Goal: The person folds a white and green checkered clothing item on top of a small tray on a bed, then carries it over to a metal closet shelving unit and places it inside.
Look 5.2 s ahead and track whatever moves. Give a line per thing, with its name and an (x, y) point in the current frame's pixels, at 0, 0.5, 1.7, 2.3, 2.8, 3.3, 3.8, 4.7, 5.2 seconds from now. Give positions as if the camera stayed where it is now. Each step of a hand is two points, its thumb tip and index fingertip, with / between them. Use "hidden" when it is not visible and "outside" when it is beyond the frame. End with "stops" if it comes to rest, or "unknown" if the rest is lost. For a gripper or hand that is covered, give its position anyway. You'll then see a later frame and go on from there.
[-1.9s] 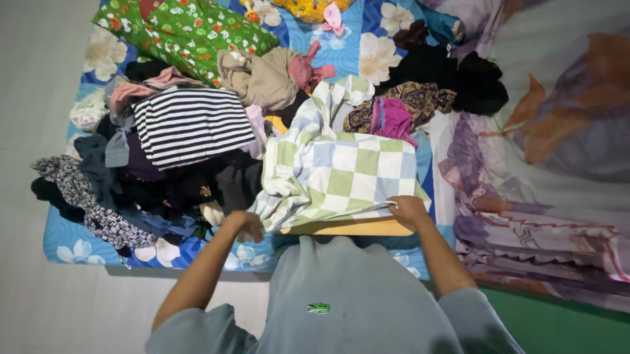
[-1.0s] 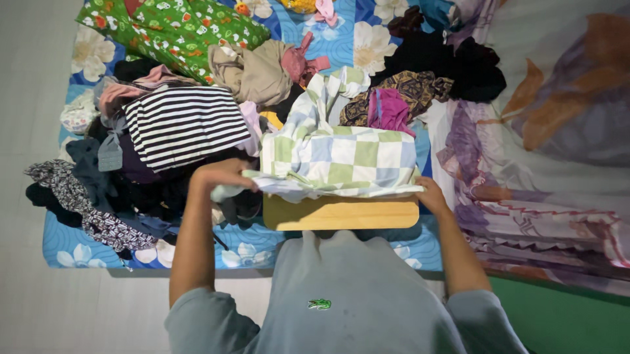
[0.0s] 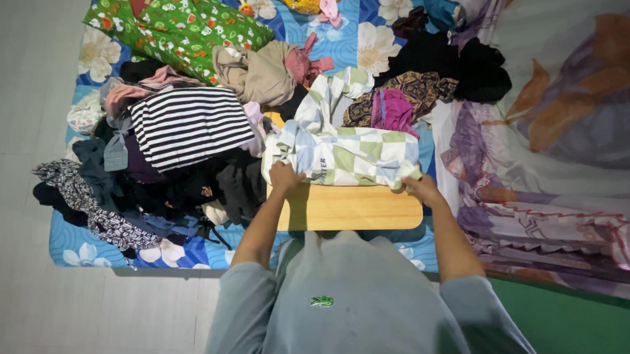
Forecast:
white and green checkered shirt: (343, 157) (346, 148) (346, 122) (345, 152) (347, 141) (345, 133) (343, 169) (342, 141) (338, 172)
left hand: (306, 175)/(289, 168) (265, 125)/(272, 126) (262, 102)/(270, 103) (272, 157)/(260, 159) (281, 108)/(277, 101) (268, 128)/(256, 104) (278, 193)/(271, 189) (260, 158)/(242, 162) (268, 197)/(253, 199)
right hand: (399, 176)/(399, 174) (425, 141)/(426, 140) (428, 115)/(428, 111) (416, 169)/(423, 165) (413, 131)/(419, 128) (434, 132)/(435, 121) (415, 189)/(412, 178) (427, 120)/(441, 118) (412, 193)/(422, 193)

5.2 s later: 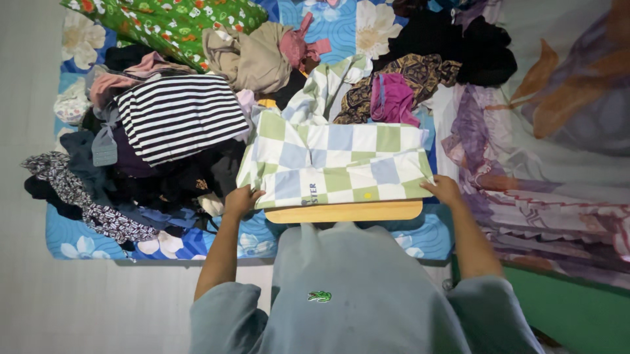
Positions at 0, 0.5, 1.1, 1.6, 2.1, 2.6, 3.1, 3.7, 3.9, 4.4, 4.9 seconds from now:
white and green checkered shirt: (338, 163) (336, 163) (334, 163) (331, 158) (325, 152) (332, 154) (332, 154) (340, 158) (338, 159) (333, 158) (330, 158)
left hand: (266, 191)/(251, 194) (263, 196)/(250, 195) (253, 177)/(252, 177) (251, 179)/(246, 171) (270, 175)/(268, 168) (265, 182)/(260, 175) (257, 184)/(252, 179) (278, 191)/(286, 170) (297, 183)/(303, 167) (315, 179)/(306, 189) (290, 158)/(298, 158)
right hand: (415, 182)/(426, 181) (420, 193)/(420, 188) (343, 182)/(343, 165) (334, 187)/(335, 167) (271, 173)/(252, 160) (332, 138)/(338, 138) (386, 121)/(385, 124) (368, 152)/(372, 145) (359, 152)/(370, 140) (370, 137)/(365, 135) (357, 151)/(355, 149)

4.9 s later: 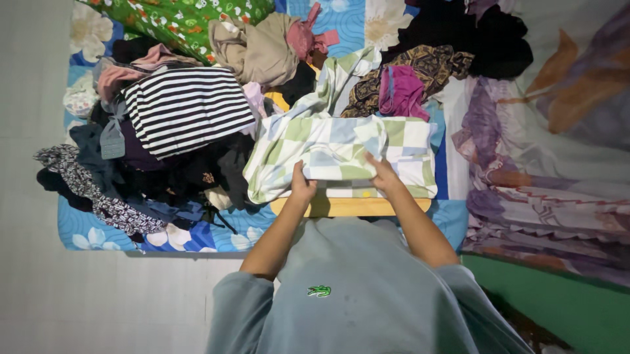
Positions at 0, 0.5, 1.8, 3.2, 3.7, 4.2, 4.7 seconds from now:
left hand: (300, 157)/(308, 156) (289, 164)/(301, 163) (277, 172)/(281, 165) (334, 192)/(332, 166) (314, 199)/(313, 172) (306, 188)/(309, 179) (307, 207)/(307, 199)
right hand: (368, 152)/(365, 149) (416, 135)/(407, 130) (437, 164)/(423, 158) (363, 181)/(371, 159) (380, 189)/(392, 165) (400, 192)/(388, 178) (402, 202)/(392, 195)

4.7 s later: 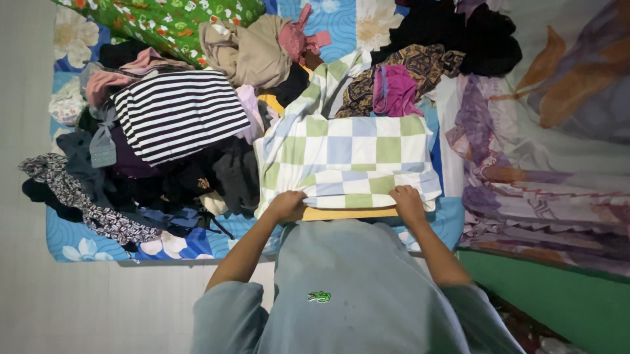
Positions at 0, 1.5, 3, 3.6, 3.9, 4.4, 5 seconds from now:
white and green checkered shirt: (346, 162) (344, 165) (339, 140) (338, 144) (332, 142) (332, 144) (330, 134)
left hand: (305, 206)/(304, 198) (314, 177)/(309, 173) (331, 84)/(325, 84) (299, 95)/(296, 88) (263, 67)/(261, 70) (253, 91)/(257, 85) (247, 80)/(245, 80)
right hand: (399, 200)/(390, 193) (372, 178)/(377, 171) (336, 98)/(348, 80) (344, 100)/(344, 89) (364, 100)/(374, 92) (395, 98)/(399, 100) (404, 97)/(408, 96)

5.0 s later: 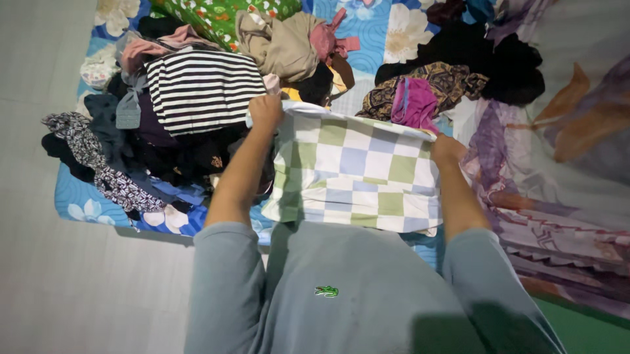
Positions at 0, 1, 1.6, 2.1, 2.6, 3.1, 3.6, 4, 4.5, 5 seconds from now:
white and green checkered shirt: (354, 169) (353, 198) (352, 207) (349, 203) (347, 197) (344, 201) (349, 191) (357, 196) (354, 198) (345, 205)
left hand: (279, 105)/(278, 105) (282, 186)/(280, 184) (278, 205)/(281, 200) (310, 196)/(316, 179) (323, 193)/(320, 165) (283, 176)/(277, 161) (256, 167)/(258, 177) (310, 179)/(312, 162) (309, 194)/(309, 182) (308, 173)/(300, 175)
right hand: (435, 143)/(438, 142) (445, 190)/(446, 184) (446, 208)/(442, 193) (395, 180)/(394, 163) (365, 187)/(372, 166) (386, 184)/(394, 170) (327, 156)/(328, 146) (313, 139)/(299, 147) (406, 132)/(400, 122) (436, 172)/(446, 169)

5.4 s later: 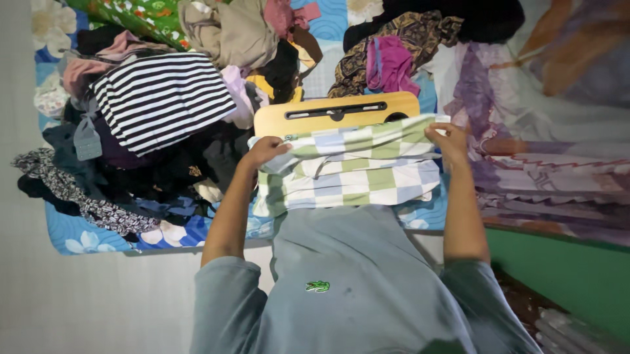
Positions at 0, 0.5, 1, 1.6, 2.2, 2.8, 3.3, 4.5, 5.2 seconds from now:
white and green checkered shirt: (346, 167) (344, 169) (343, 171) (346, 161) (337, 152) (332, 151) (331, 151) (316, 128) (318, 129)
left hand: (289, 147)/(282, 154) (284, 145)/(275, 148) (291, 155)/(286, 153) (315, 183)/(318, 174) (329, 164)/(323, 161) (329, 156)/(326, 132) (321, 148)/(317, 125) (318, 134)/(316, 113) (356, 141)/(349, 117)
right hand: (429, 127)/(432, 127) (423, 136)/(434, 122) (418, 145)/(429, 129) (407, 161)/(400, 151) (406, 145)/(400, 143) (360, 149)/(372, 126) (337, 157)/(345, 131) (331, 128)/(339, 105) (385, 122)/(392, 117)

